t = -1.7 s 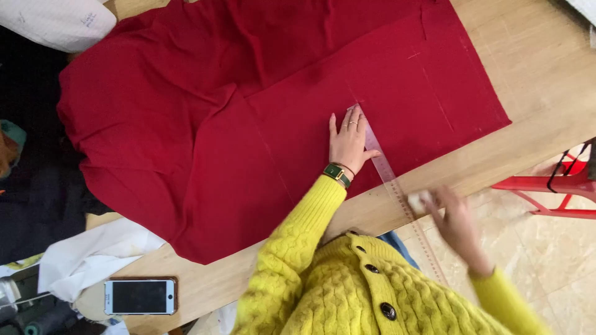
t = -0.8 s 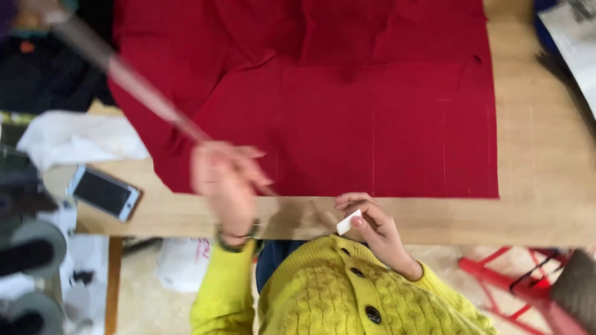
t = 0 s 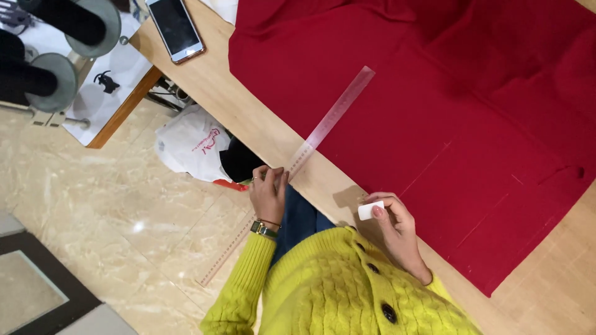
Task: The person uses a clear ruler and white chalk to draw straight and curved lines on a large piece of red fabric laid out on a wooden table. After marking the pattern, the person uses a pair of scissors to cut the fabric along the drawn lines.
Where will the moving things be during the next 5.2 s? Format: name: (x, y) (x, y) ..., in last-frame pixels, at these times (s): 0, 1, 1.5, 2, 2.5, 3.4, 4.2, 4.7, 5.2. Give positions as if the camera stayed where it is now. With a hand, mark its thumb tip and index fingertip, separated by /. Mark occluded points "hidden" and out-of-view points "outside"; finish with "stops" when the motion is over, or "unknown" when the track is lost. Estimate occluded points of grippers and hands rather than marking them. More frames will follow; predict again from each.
clear plastic ruler: (289, 173) (289, 168) (289, 166) (304, 142) (309, 140) (292, 163) (376, 162) (420, 157) (407, 147)
white tailor's chalk: (371, 210) (382, 206) (383, 203) (403, 94) (378, 62) (398, 226) (445, 225) (565, 186) (539, 188)
left hand: (288, 173)/(281, 172) (288, 167)/(280, 166) (291, 164)/(293, 153) (346, 107)/(355, 92) (352, 100)/(369, 79) (281, 197)/(271, 196) (368, 161)/(375, 161) (358, 137)/(357, 135) (357, 126)/(352, 116)
right hand: (373, 206)/(368, 210) (386, 201)/(382, 204) (386, 200)/(384, 202) (405, 92)/(404, 92) (376, 61)/(381, 64) (401, 227)/(401, 225) (450, 225)/(452, 226) (572, 183)/(570, 184) (540, 190)/(543, 189)

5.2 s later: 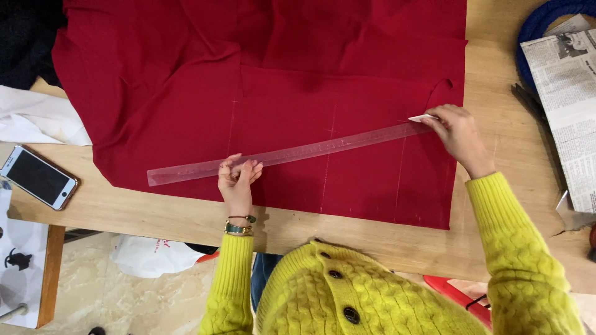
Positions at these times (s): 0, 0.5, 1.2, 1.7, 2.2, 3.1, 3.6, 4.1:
clear plastic ruler: (300, 153) (293, 153) (299, 141) (258, 143) (244, 129) (232, 118) (210, 106) (224, 109)
white tailor's chalk: (421, 118) (412, 121) (338, 130) (350, 127) (341, 130) (275, 101) (302, 123) (262, 113)
left hand: (248, 161)/(239, 156) (248, 158)/(238, 151) (247, 139)/(240, 132) (206, 142)/(194, 136) (195, 121)/(184, 113) (182, 103)/(171, 95) (171, 89)/(161, 82) (175, 87)/(168, 82)
right hand: (423, 120)/(424, 118) (416, 122)/(415, 119) (338, 130)/(339, 132) (350, 128)/(353, 127) (344, 130)/(346, 131) (278, 103)/(279, 99) (301, 123)/(307, 124) (258, 112)/(264, 115)

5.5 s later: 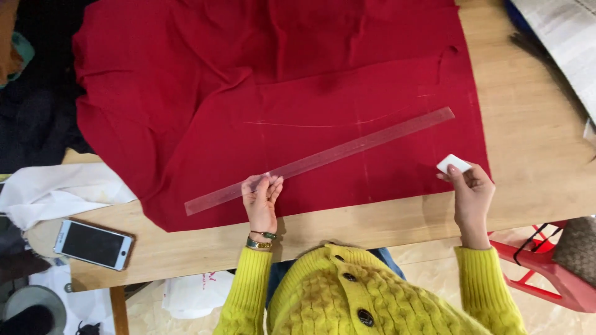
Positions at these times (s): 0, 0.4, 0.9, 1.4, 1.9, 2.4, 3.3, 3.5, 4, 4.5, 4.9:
clear plastic ruler: (321, 158) (332, 154) (348, 146) (345, 146) (345, 137) (346, 139) (428, 226) (441, 233) (484, 217) (458, 164) (446, 159)
white tailor's chalk: (453, 165) (468, 132) (433, 92) (423, 98) (380, 116) (330, 150) (436, 258) (447, 263) (501, 244) (531, 174) (530, 177)
left hand: (265, 179)/(260, 178) (285, 174)/(274, 175) (300, 169)/(288, 172) (301, 166)/(291, 166) (294, 148)/(285, 148) (290, 153)/(282, 150) (409, 187)/(403, 178) (426, 193)/(420, 185) (458, 180)/(451, 176) (396, 159)/(387, 157) (405, 158)/(400, 154)
right hand: (451, 167)/(453, 167) (463, 132)/(466, 128) (437, 92)/(436, 91) (426, 99)/(429, 97) (378, 118)/(380, 120) (336, 151)/(338, 153) (435, 257)/(436, 263) (448, 262)/(446, 266) (501, 243)/(501, 248) (530, 172)/(532, 172) (526, 177)/(526, 180)

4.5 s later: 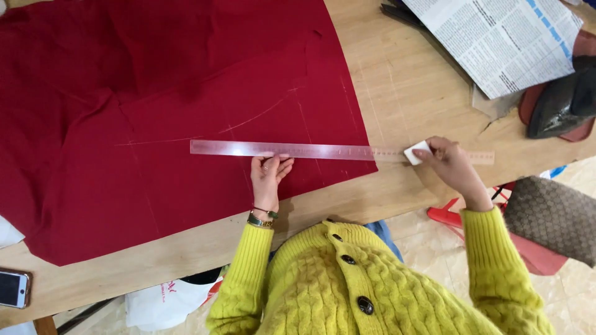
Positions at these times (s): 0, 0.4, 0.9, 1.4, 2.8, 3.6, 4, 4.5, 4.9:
clear plastic ruler: (341, 153) (322, 150) (178, 89) (217, 75) (290, 111) (292, 109) (292, 109) (283, 113) (263, 120)
white tailor's chalk: (417, 153) (404, 158) (392, 177) (430, 170) (424, 169) stops
left hand: (276, 157)/(271, 156) (282, 156)/(281, 151) (260, 144)/(268, 132) (203, 138)/(200, 136) (256, 117)/(243, 120) (259, 117)/(244, 119) (259, 117)/(244, 119) (253, 119)/(239, 121) (229, 128)/(216, 130)
right hand: (415, 151)/(419, 151) (399, 159)/(402, 162) (388, 175)/(384, 180) (430, 168)/(428, 171) (423, 166)/(424, 169) stops

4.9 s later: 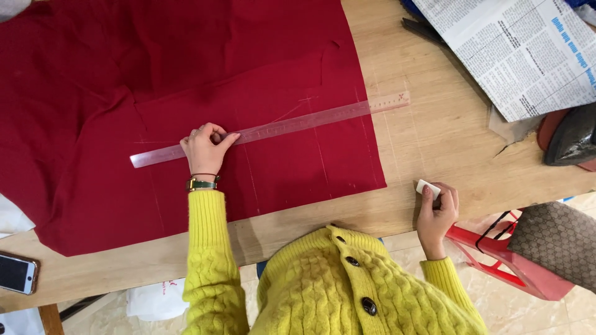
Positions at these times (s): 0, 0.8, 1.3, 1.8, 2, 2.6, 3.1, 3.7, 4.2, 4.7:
white tailor's chalk: (428, 189) (428, 189) (429, 189) (429, 189) (429, 189) (428, 189) (412, 161) (379, 140) (413, 133) (400, 157)
right hand: (428, 185)/(428, 189) (428, 185)/(429, 188) (429, 186)/(429, 189) (428, 186)/(429, 191) (428, 185)/(429, 190) (428, 185)/(429, 189) (411, 158)/(409, 161) (374, 139)/(379, 141) (411, 130)/(414, 135) (395, 153)/(399, 158)

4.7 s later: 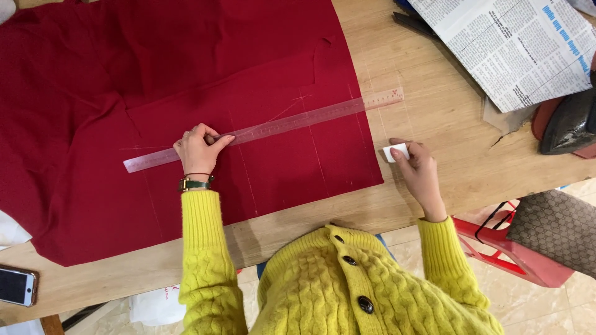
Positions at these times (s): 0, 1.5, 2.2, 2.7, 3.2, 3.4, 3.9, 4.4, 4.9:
clear plastic ruler: (265, 129) (264, 128) (265, 128) (265, 128) (266, 127) (266, 128) (419, 147) (458, 176) (407, 239)
white tailor's chalk: (396, 153) (393, 191) (402, 192) (402, 192) (403, 190) (403, 190) (445, 258) (451, 249) (408, 262)
left hand: (231, 138)/(217, 139) (233, 136)/(217, 138) (233, 137)/(218, 138) (234, 137)/(219, 137) (236, 135)/(219, 137) (234, 136)/(218, 137) (375, 206)/(373, 202) (415, 230)/(412, 212) (378, 177)/(379, 151)
right hand: (391, 149)/(395, 154) (392, 187)/(391, 189) (402, 189)/(403, 196) (403, 188)/(403, 195) (405, 186)/(404, 190) (405, 186)/(404, 190) (449, 258)/(436, 252) (456, 247)/(454, 254) (408, 257)/(404, 263)

